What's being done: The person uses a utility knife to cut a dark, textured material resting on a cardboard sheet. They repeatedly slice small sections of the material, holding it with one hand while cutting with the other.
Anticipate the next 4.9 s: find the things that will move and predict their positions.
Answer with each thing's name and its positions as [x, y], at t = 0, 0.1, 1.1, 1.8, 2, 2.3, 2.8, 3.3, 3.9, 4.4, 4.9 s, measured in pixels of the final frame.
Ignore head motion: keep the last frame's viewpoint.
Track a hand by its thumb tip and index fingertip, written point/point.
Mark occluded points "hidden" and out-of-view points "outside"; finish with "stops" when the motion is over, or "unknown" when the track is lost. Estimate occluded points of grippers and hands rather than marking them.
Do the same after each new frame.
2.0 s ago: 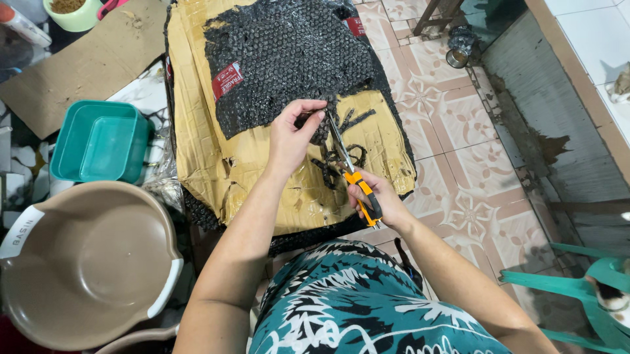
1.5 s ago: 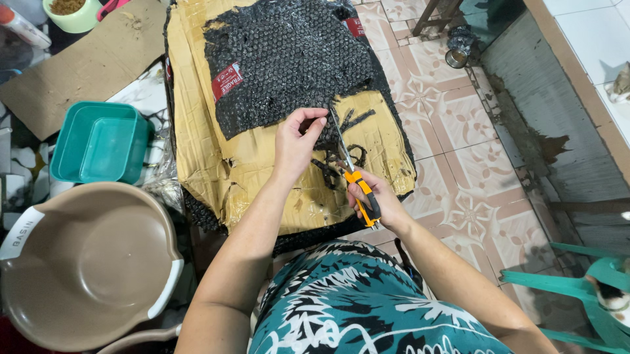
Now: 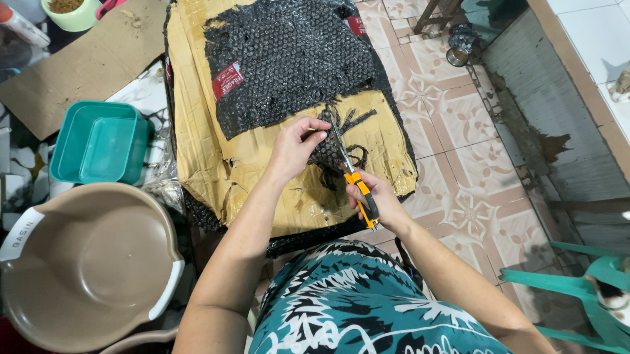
orange and black scissors: [350, 171] [351, 170] [361, 171] [371, 135] [378, 140] [378, 137] [390, 139] [372, 163] [362, 181] stops
small piece of black bubble wrap: [326, 148] [326, 147] [327, 149] [336, 156] [341, 151] [348, 147] [353, 175] [324, 132] [323, 122] stops
left hand: [325, 135]/[327, 127] [325, 136]/[327, 128] [323, 142]/[326, 135] [339, 125]/[335, 122] [342, 124]/[340, 120] [340, 114]/[326, 96] [362, 177]/[361, 165] [335, 138]/[326, 123] [343, 136]/[324, 114] [339, 140]/[324, 112] [338, 140]/[324, 113]
right hand: [347, 186]/[343, 174] [349, 184]/[343, 176] [357, 183]/[350, 171] [367, 148]/[360, 139] [353, 163]/[361, 141] [357, 161]/[364, 140] [368, 159]/[376, 141] [372, 179]/[362, 167] [364, 195]/[350, 182] [366, 194]/[353, 182] [359, 196]/[352, 187]

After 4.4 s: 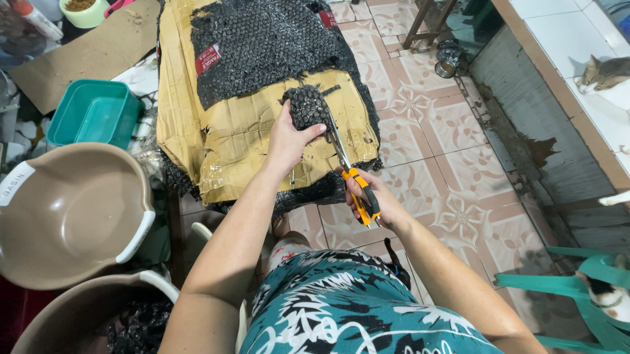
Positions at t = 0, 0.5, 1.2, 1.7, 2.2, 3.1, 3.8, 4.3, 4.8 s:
small piece of black bubble wrap: [308, 108] [308, 111] [313, 117] [311, 122] [312, 132] [313, 134] [315, 139] [312, 126] [313, 130]
left hand: [324, 127]/[311, 102] [323, 128]/[310, 102] [328, 138]/[314, 108] [306, 112]/[303, 101] [311, 114]/[298, 101] [314, 121]/[303, 104] [320, 130]/[310, 112] [315, 123]/[299, 104] [314, 118]/[299, 106]

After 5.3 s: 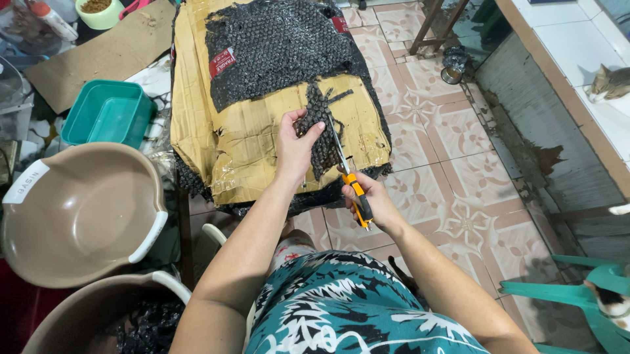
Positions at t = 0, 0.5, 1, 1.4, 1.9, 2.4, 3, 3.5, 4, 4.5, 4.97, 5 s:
orange and black scissors: [348, 173] [347, 171] [347, 173] [346, 173] [344, 170] [344, 176] [342, 170] [343, 143] [348, 133] [334, 182] [339, 182] [339, 182]
small piece of black bubble wrap: [319, 134] [322, 137] [321, 140] [322, 145] [321, 144] [318, 149] [314, 156] [316, 153] [318, 167] [296, 131] stops
left hand: [321, 124]/[308, 110] [327, 130]/[314, 116] [320, 124]/[311, 114] [323, 130]/[315, 121] [325, 136]/[319, 127] [318, 128]/[318, 132] [317, 136]/[318, 139] [314, 132]/[314, 135] [323, 164]/[320, 150] [303, 131]/[300, 118] [308, 145]/[300, 119] [308, 145]/[300, 119]
right hand: [344, 186]/[339, 175] [343, 184]/[340, 167] [344, 187]/[343, 169] [340, 186]/[338, 176] [341, 182]/[337, 177] [338, 188]/[335, 181] [338, 184]/[335, 171] [330, 166]/[337, 139] [339, 150]/[347, 135] [334, 197]/[331, 182] [342, 192]/[331, 186] [343, 193]/[330, 187]

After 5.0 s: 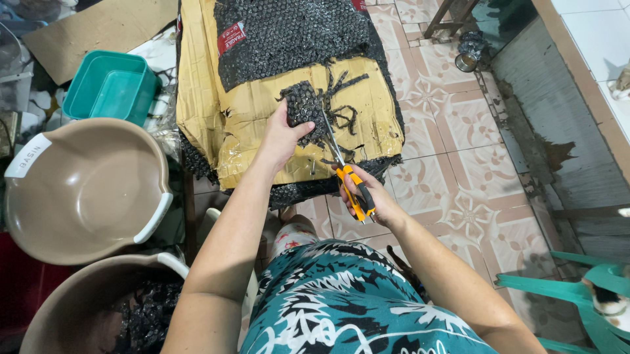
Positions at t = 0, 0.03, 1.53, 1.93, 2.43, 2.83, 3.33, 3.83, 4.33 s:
small piece of black bubble wrap: [305, 112] [305, 112] [315, 116] [315, 117] [311, 121] [314, 121] [315, 122] [319, 129] [319, 130]
left hand: [314, 125]/[306, 97] [313, 125]/[306, 97] [324, 139]/[315, 103] [326, 140]/[315, 105] [310, 111]/[304, 95] [314, 112]/[306, 99] [316, 114]/[308, 102] [320, 122]/[316, 111] [320, 122]/[316, 112]

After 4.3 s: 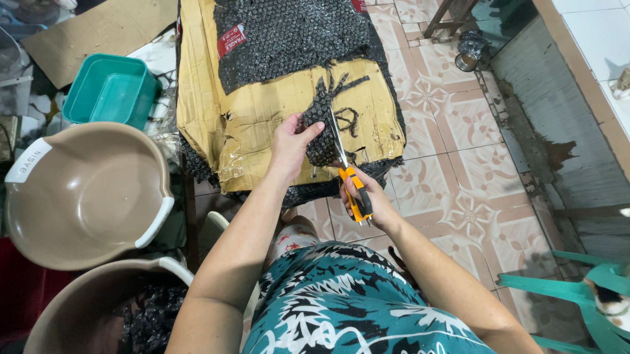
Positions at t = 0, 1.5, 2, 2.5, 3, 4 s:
orange and black scissors: [345, 167] [343, 172] [342, 168] [343, 165] [342, 163] [342, 136]
small piece of black bubble wrap: [320, 133] [319, 144] [322, 148] [321, 149] [322, 152] [325, 155]
left hand: [322, 125]/[317, 115] [315, 116]/[314, 119] [321, 121]/[320, 125] [324, 125]/[322, 129] [326, 129]/[323, 134] [324, 125]/[324, 127]
right hand: [345, 179]/[335, 165] [344, 185]/[335, 173] [340, 179]/[332, 166] [345, 173]/[338, 177] [344, 172]/[336, 174] [328, 157]/[334, 130]

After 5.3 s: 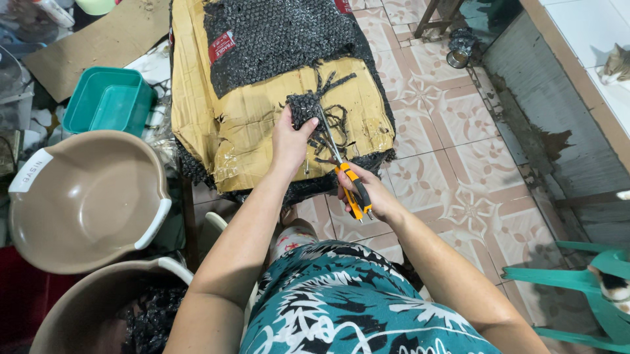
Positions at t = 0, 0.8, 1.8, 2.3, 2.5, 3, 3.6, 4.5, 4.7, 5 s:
orange and black scissors: [341, 163] [339, 167] [340, 169] [338, 170] [338, 173] [343, 178] [338, 172] [340, 171] [341, 171] [342, 178]
small piece of black bubble wrap: [304, 110] [301, 112] [309, 120] [303, 117] [304, 119] [304, 129] [309, 136] [314, 141] [314, 141] [309, 145]
left hand: [316, 120]/[308, 105] [314, 121]/[302, 102] [322, 135]/[305, 107] [313, 129]/[294, 108] [317, 131]/[297, 107] [304, 123]/[291, 107] [310, 128]/[297, 113] [317, 139]/[304, 112] [320, 134]/[301, 108] [310, 122]/[304, 102]
right hand: [341, 173]/[332, 166] [340, 176]/[330, 165] [336, 180]/[331, 167] [336, 182]/[329, 170] [333, 185]/[329, 173] [341, 193]/[337, 175] [339, 183]/[329, 171] [337, 181]/[331, 169] [338, 184]/[332, 171] [342, 191]/[332, 178]

